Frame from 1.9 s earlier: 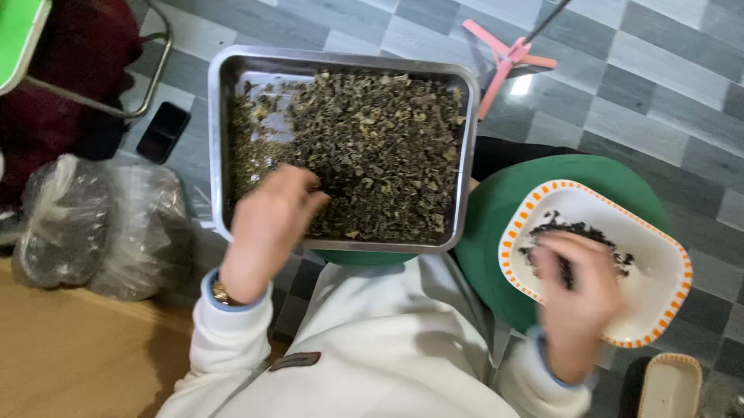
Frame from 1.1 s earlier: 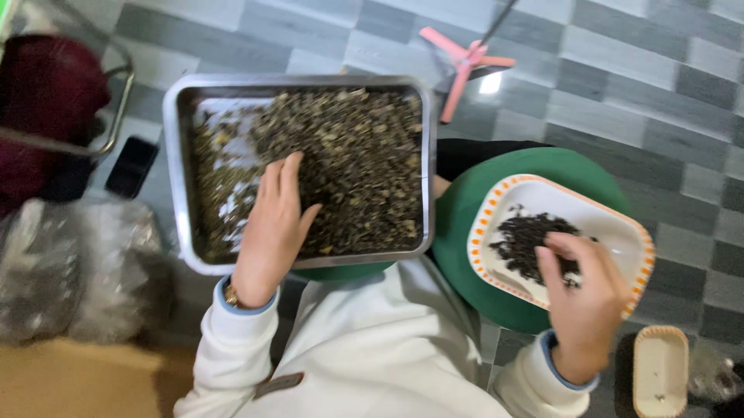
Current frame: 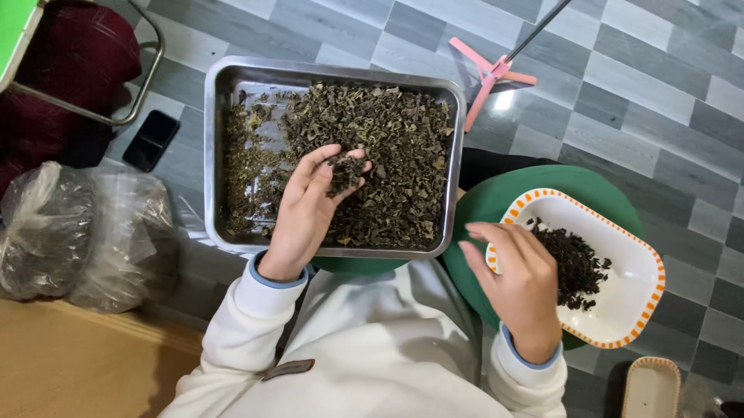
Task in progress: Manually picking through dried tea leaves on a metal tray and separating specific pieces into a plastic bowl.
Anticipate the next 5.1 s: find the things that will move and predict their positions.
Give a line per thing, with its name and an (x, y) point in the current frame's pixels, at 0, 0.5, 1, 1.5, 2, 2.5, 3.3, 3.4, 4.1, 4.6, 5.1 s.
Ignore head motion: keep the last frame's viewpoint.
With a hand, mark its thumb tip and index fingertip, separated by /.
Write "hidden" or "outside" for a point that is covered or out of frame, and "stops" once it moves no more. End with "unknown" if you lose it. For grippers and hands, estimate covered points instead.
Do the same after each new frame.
clump of dried tea leaves: (345, 173) (366, 182) (372, 181) (374, 181) (379, 182) (375, 182) (374, 184) (375, 183) (378, 183) (374, 184) (372, 183)
left hand: (324, 166)/(337, 147) (348, 187)/(359, 152) (363, 185)/(369, 153) (364, 183)/(371, 156) (364, 183)/(369, 155) (366, 191)/(367, 154) (373, 189)/(368, 147) (374, 188)/(371, 148) (369, 189)/(375, 159) (368, 190)/(372, 159) (366, 190)/(370, 164)
right hand: (461, 238)/(468, 227) (387, 192)/(388, 181) (390, 179)/(390, 175) (390, 184)/(390, 182) (400, 186)/(401, 189) (397, 187)/(389, 181) (386, 181)/(382, 176) (385, 179)/(382, 173) (386, 177)/(384, 178) (387, 181)/(382, 177) (391, 178)/(384, 184)

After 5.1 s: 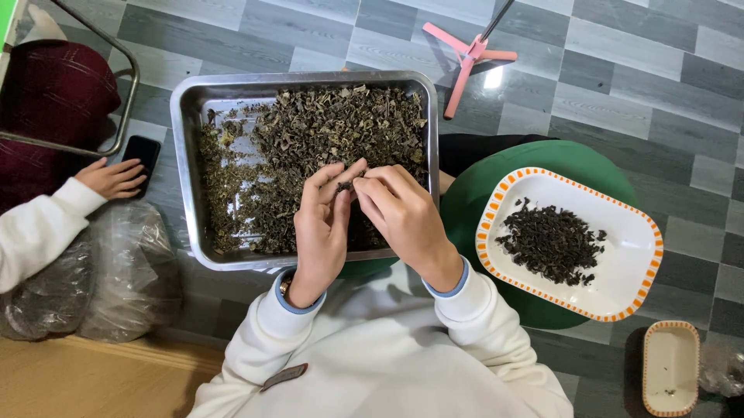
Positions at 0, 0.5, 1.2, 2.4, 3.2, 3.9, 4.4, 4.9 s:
clump of dried tea leaves: (345, 186) (348, 186) (356, 187) (358, 204) hidden hidden hidden hidden
left hand: (342, 192)/(342, 166) (342, 190)/(349, 177) (342, 187)/(347, 184) (354, 201)/(349, 199) (351, 213)/(350, 212) (361, 219)/(364, 173) (345, 219)/(330, 182) (343, 209)/(335, 160)
right hand: (363, 178)/(356, 186) (359, 180)/(358, 190) (367, 185)/(364, 189) (363, 208)/(363, 204) (414, 208)/(413, 207) (590, 239)/(600, 230) (379, 214)/(382, 180) (358, 209)/(345, 169)

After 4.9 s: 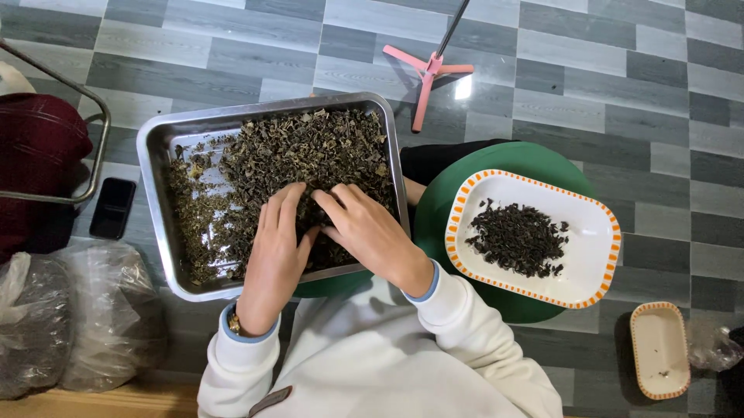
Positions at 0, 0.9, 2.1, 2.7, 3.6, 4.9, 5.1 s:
clump of dried tea leaves: (310, 209) (310, 202) (323, 202) (321, 196) (329, 199) (353, 223) (355, 232)
left hand: (316, 228)/(302, 182) (308, 216)/(290, 182) (316, 202)/(307, 199) (319, 203)/(311, 204) (319, 201)/(316, 197) (351, 224)/(350, 223) (354, 239)/(357, 237)
right hand: (331, 227)/(314, 189) (328, 209)/(311, 186) (337, 201)/(333, 192) (328, 179)/(323, 168) (340, 193)/(334, 194) (357, 224)/(351, 218) (363, 232)/(357, 229)

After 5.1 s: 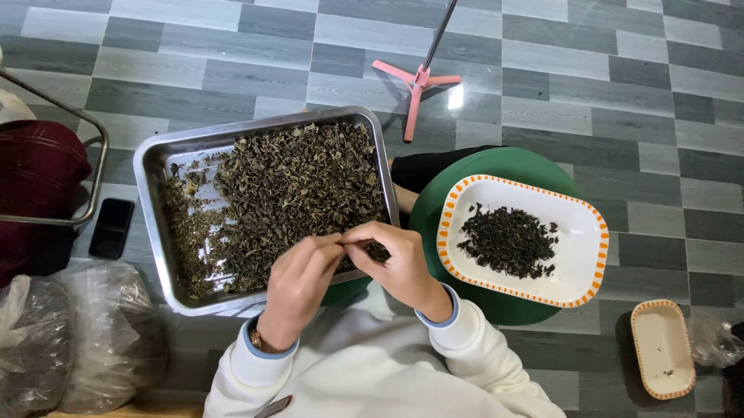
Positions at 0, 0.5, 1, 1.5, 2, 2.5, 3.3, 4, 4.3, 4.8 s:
clump of dried tea leaves: (342, 243) (362, 254) hidden hidden hidden hidden hidden hidden hidden hidden
left hand: (342, 250)/(344, 247) (353, 254)/(356, 256) (301, 251)/(281, 231) (312, 240)/(289, 224) (309, 242)/(294, 215) (303, 235)/(298, 207) (305, 233)/(300, 203) (309, 230)/(298, 200) (306, 225)/(309, 205) (308, 225)/(303, 216)
right hand: (349, 242)/(343, 239) (377, 250)/(368, 255) (573, 230)/(572, 222) (367, 248)/(369, 231) (320, 234)/(310, 210) (319, 225)/(308, 209) (315, 219)/(309, 209) (318, 219)/(311, 208) (320, 227)/(319, 213) (321, 226)/(319, 211)

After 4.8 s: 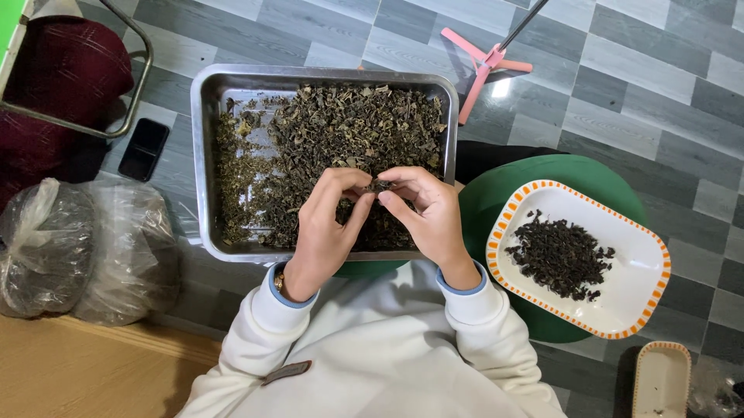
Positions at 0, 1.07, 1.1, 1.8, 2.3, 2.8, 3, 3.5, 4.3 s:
left hand: (371, 190)/(370, 179) (375, 195)/(374, 186) (375, 195)/(374, 187) (369, 195)/(368, 190) (368, 195)/(369, 194) (367, 195)/(368, 197) stops
right hand: (380, 194)/(380, 178) (382, 193)/(379, 177) (382, 193)/(379, 177) (379, 190)/(375, 181) (384, 192)/(379, 183) (393, 186)/(384, 180) (393, 183)/(383, 178) (394, 184)/(386, 179) (392, 195)/(386, 192)

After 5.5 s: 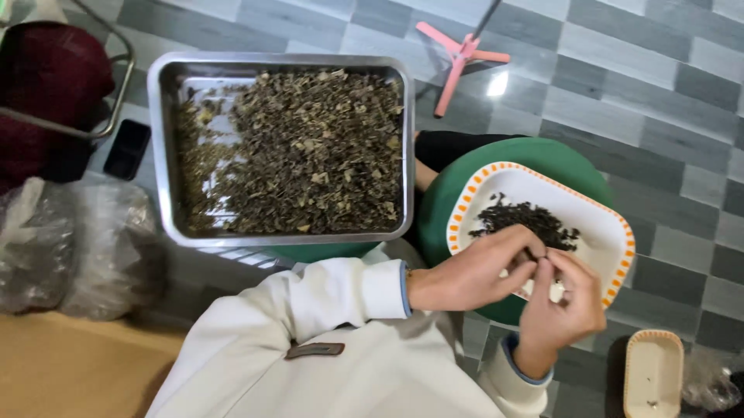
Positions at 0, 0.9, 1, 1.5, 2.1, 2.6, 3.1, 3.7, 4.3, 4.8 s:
left hand: (528, 269)/(536, 257) (359, 185)/(357, 172) (358, 183)/(359, 167) (351, 185)/(345, 181) (353, 187)/(352, 185) (371, 208)/(376, 202) (378, 214)/(382, 207) (379, 215)/(376, 195) (371, 211)/(366, 189) (362, 206)/(362, 188)
right hand: (542, 257)/(555, 254) (538, 257)/(541, 259) (539, 262)/(540, 259) (530, 262)/(524, 261) (481, 248)/(477, 250) (386, 237)/(390, 200) (382, 237)/(380, 206) (518, 235)/(519, 229) (551, 243)/(551, 240) (443, 230)/(455, 225)

